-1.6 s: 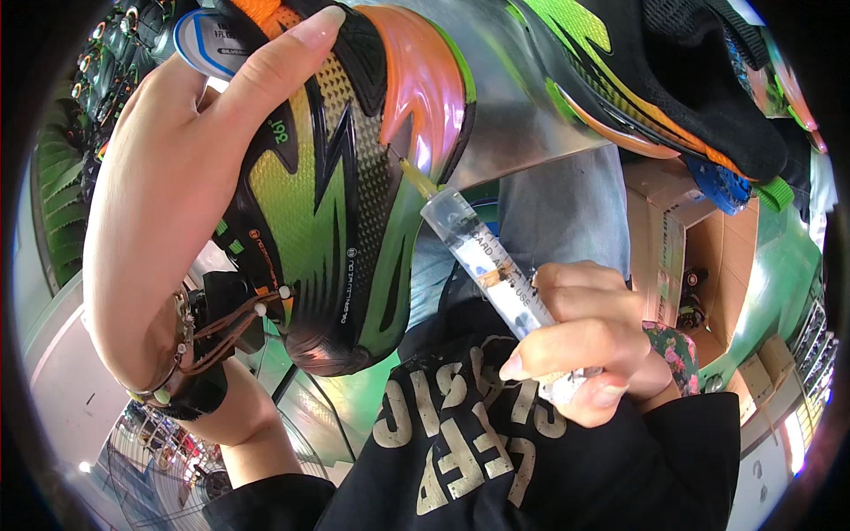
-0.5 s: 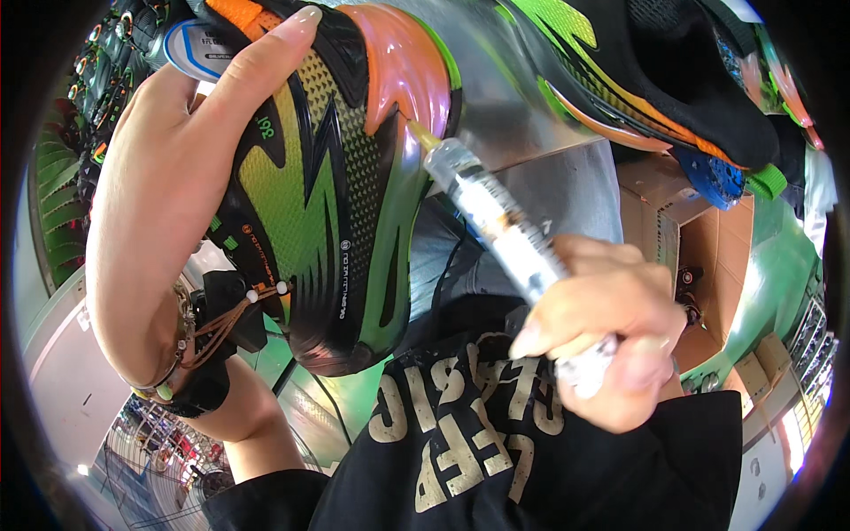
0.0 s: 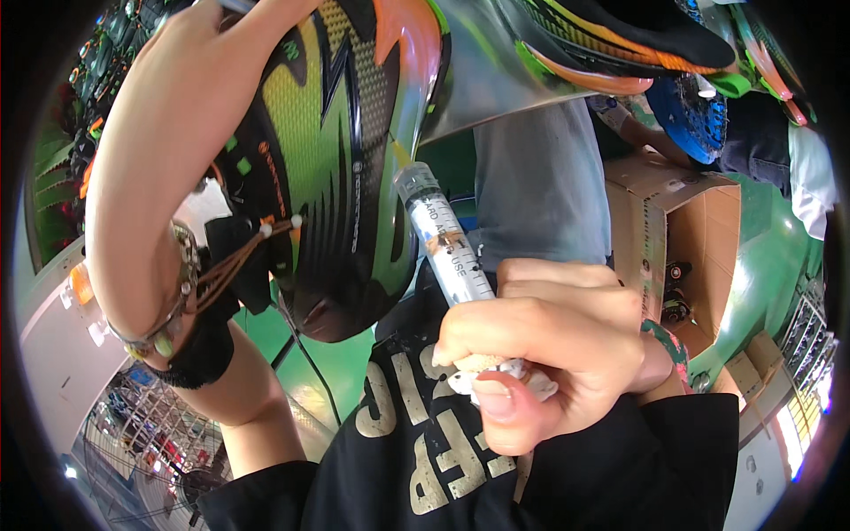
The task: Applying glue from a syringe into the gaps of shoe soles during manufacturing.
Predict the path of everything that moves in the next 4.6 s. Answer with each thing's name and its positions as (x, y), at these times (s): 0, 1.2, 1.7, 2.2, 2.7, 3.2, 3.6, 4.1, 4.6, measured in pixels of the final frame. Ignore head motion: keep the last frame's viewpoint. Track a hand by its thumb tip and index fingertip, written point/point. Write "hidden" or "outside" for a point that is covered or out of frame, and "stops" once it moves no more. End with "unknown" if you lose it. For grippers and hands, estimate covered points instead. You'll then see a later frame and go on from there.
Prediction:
black and green sneaker: (339, 153) (370, 159) (343, 151) (329, 155) (334, 146) hidden (314, 130) (345, 136) (332, 139)
clear glue syringe: (448, 252) (442, 373) (764, 212) (755, 214) (754, 232) (757, 196) (755, 169) (752, 138) (757, 90)
left hand: outside/(275, 41) (324, 18)/outside (316, 18)/(291, 64) (337, 14)/(294, 50) (335, 16)/(298, 39) unknown
right hand: (481, 371)/(451, 335) (436, 466)/(444, 423) (774, 296)/(732, 248) (764, 281)/(723, 245) (767, 286)/(727, 254) (773, 255)/(733, 225) (781, 237)/(741, 198) (802, 216)/(752, 161) (783, 138)/(753, 107)

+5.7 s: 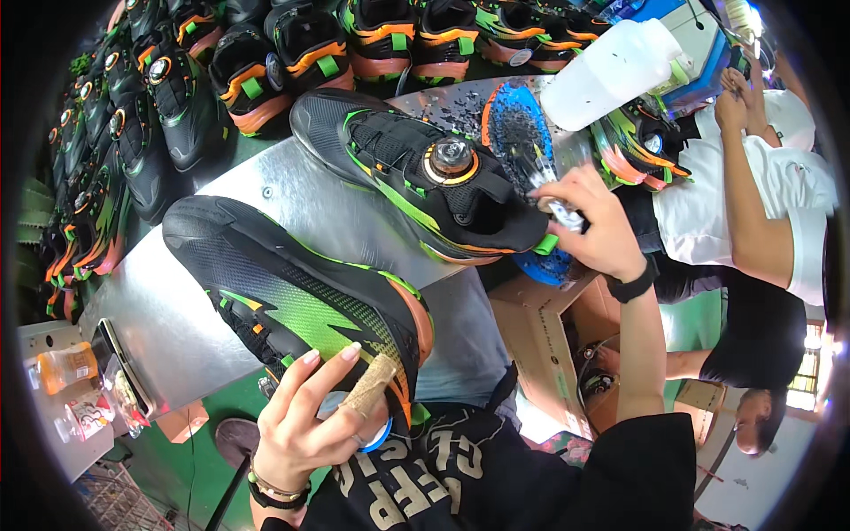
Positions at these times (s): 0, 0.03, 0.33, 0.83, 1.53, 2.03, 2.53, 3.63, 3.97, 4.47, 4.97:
black and green sneaker: (308, 308) (308, 309) (328, 328) (324, 321) (323, 323) (326, 326) (321, 327) (336, 308) (374, 314) (324, 235) (334, 218)
syringe with black liquid: hidden hidden (567, 224) (453, 339) (410, 319) (434, 337) (442, 352) (567, 203) (547, 189) stops
left hand: (372, 399)/(373, 384) (371, 400)/(373, 386) (394, 427)/(409, 415) (403, 429)/(414, 423) (406, 435)/(424, 418) (418, 432)/(429, 424) (409, 429)/(416, 423) (386, 410)/(386, 409) (389, 389)/(403, 377) (364, 232)/(371, 154) (214, 292)/(191, 265)
right hand: (549, 230)/(544, 194) (552, 227)/(548, 197) (592, 235)/(576, 221) (636, 409)/(514, 405) (565, 343)/(466, 367) (590, 350)/(483, 390) (577, 353)/(499, 399) (571, 222)/(564, 188) (547, 253)/(551, 243) (457, 348)/(464, 341) (436, 348)/(425, 339)

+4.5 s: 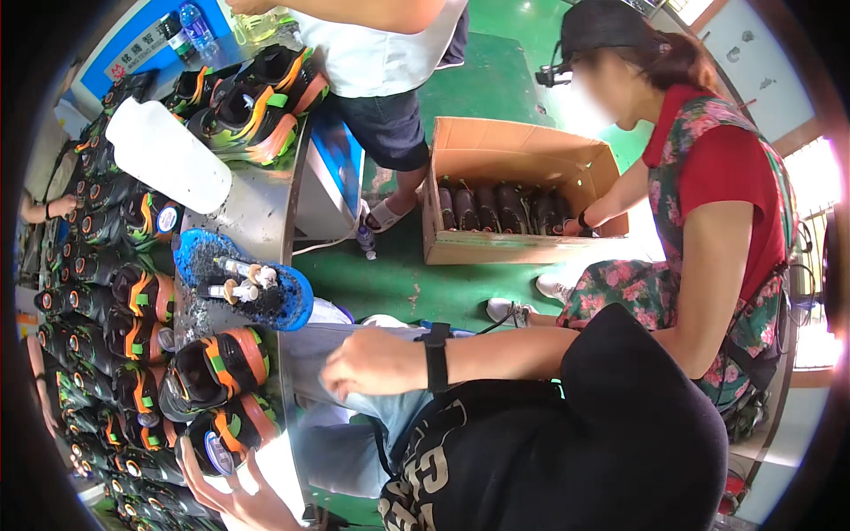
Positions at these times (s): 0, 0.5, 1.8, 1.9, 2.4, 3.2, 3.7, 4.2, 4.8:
left hand: (231, 416)/(185, 398) (262, 494)/(241, 496) outside outside outside (274, 497)/(259, 497) (279, 504)/(264, 500) (375, 427)/(371, 419) (381, 394)/(380, 389)
right hand: (344, 396)/(343, 387) (369, 387)/(364, 386) (345, 368)/(359, 368) (345, 368)/(357, 368) (339, 367)/(350, 366) (341, 364)/(347, 362) (336, 383)/(343, 378) (353, 406)/(357, 401) (192, 416)/(196, 368)

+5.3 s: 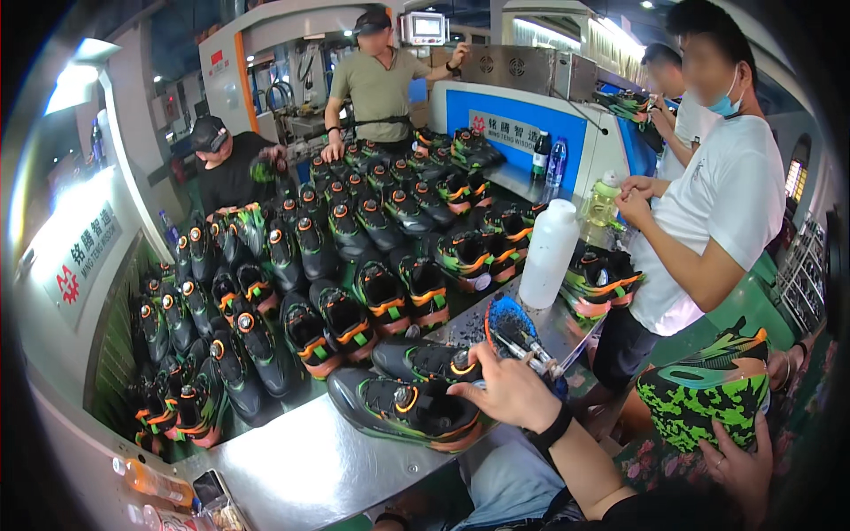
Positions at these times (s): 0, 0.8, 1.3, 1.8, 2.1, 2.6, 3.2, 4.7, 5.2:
black and green sneaker: (402, 409) (406, 404) (398, 406) (303, 383) (261, 320) (494, 87) (531, 159) hidden hidden
black and green sneaker: (425, 364) (427, 357) (416, 363) (308, 309) (290, 172) (452, 143) (498, 141) hidden hidden
left hand: (408, 478)/(409, 472) (451, 466)/(453, 460) (452, 490)/(456, 482) (531, 464)/(492, 413) (606, 461)/(604, 411) (637, 464)/(652, 426) (625, 379)/(643, 372) (544, 492)/(552, 481) (544, 465)/(552, 450)
right hand: (452, 389)/(478, 357) (459, 395)/(447, 343) (453, 390)/(432, 353) (369, 347)/(351, 290) (346, 226)/(339, 142) (539, 51)/(526, 38) (553, 140)/(551, 121) outside (466, 472)/(449, 456)

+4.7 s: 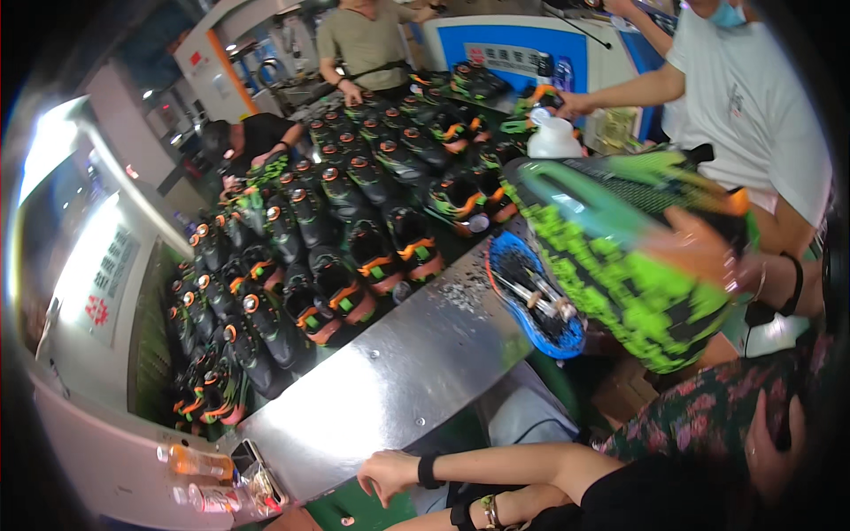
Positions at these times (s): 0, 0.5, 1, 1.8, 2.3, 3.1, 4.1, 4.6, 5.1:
clear glue syringe: (546, 292) (546, 292) (546, 292) (546, 292) (546, 292) (546, 292) (546, 292) (554, 297) (568, 286)
black sneaker with orange heel: hidden (398, 379) (398, 379) (398, 379) (398, 379) (398, 379) (400, 370) (357, 371) (356, 370)
left hand: (534, 453)/(545, 440) (526, 426)/(536, 409) (530, 424)/(542, 408) (546, 476)/(563, 456) (563, 464)/(577, 452) (565, 422)/(550, 385) (467, 394)/(454, 364) (384, 413)/(370, 377) (435, 409)/(413, 370)
right hand: (389, 500)/(374, 488) (457, 428)/(442, 412) (554, 368)/(536, 359) (454, 467)/(441, 466) (523, 397)/(509, 399) (599, 308)/(575, 275) (589, 332)/(581, 294) (567, 321)/(549, 299) (582, 309)/(573, 288)

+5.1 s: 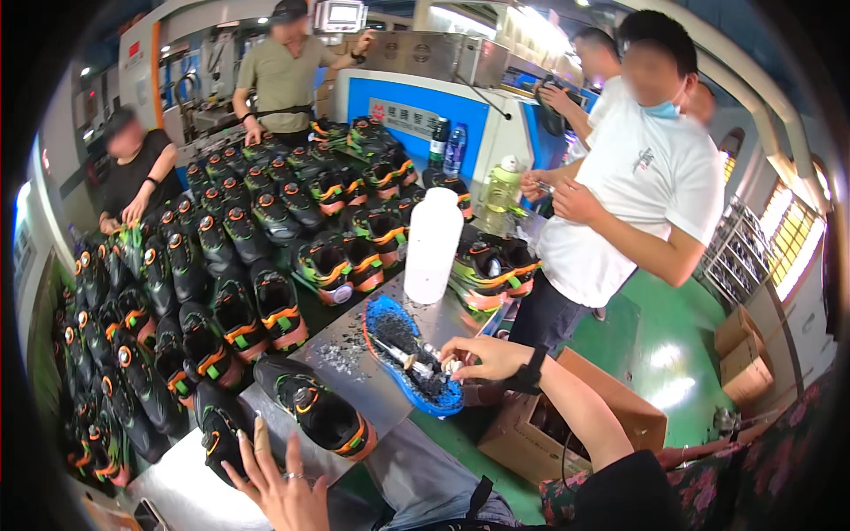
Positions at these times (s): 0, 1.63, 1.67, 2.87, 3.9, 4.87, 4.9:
clear glue syringe: (438, 358) (367, 426) (369, 426) (383, 430) (428, 437) (411, 437) (412, 438)
black sneaker with orange heel: (316, 408) (362, 461) (362, 460) (354, 460) (350, 476) (350, 504) (349, 504)
left hand: (318, 481)/(290, 445) (423, 497)/(429, 479) (424, 497)/(430, 479) (424, 499)/(430, 483) (422, 513)/(435, 497) (394, 522)/(406, 510) (398, 521)/(411, 508)
right hand: (454, 378)/(443, 358) (455, 400)/(416, 431) (455, 400)/(417, 432) (459, 404)/(443, 436) (487, 425)/(475, 458) (447, 433)/(445, 459) (449, 433)/(446, 459)

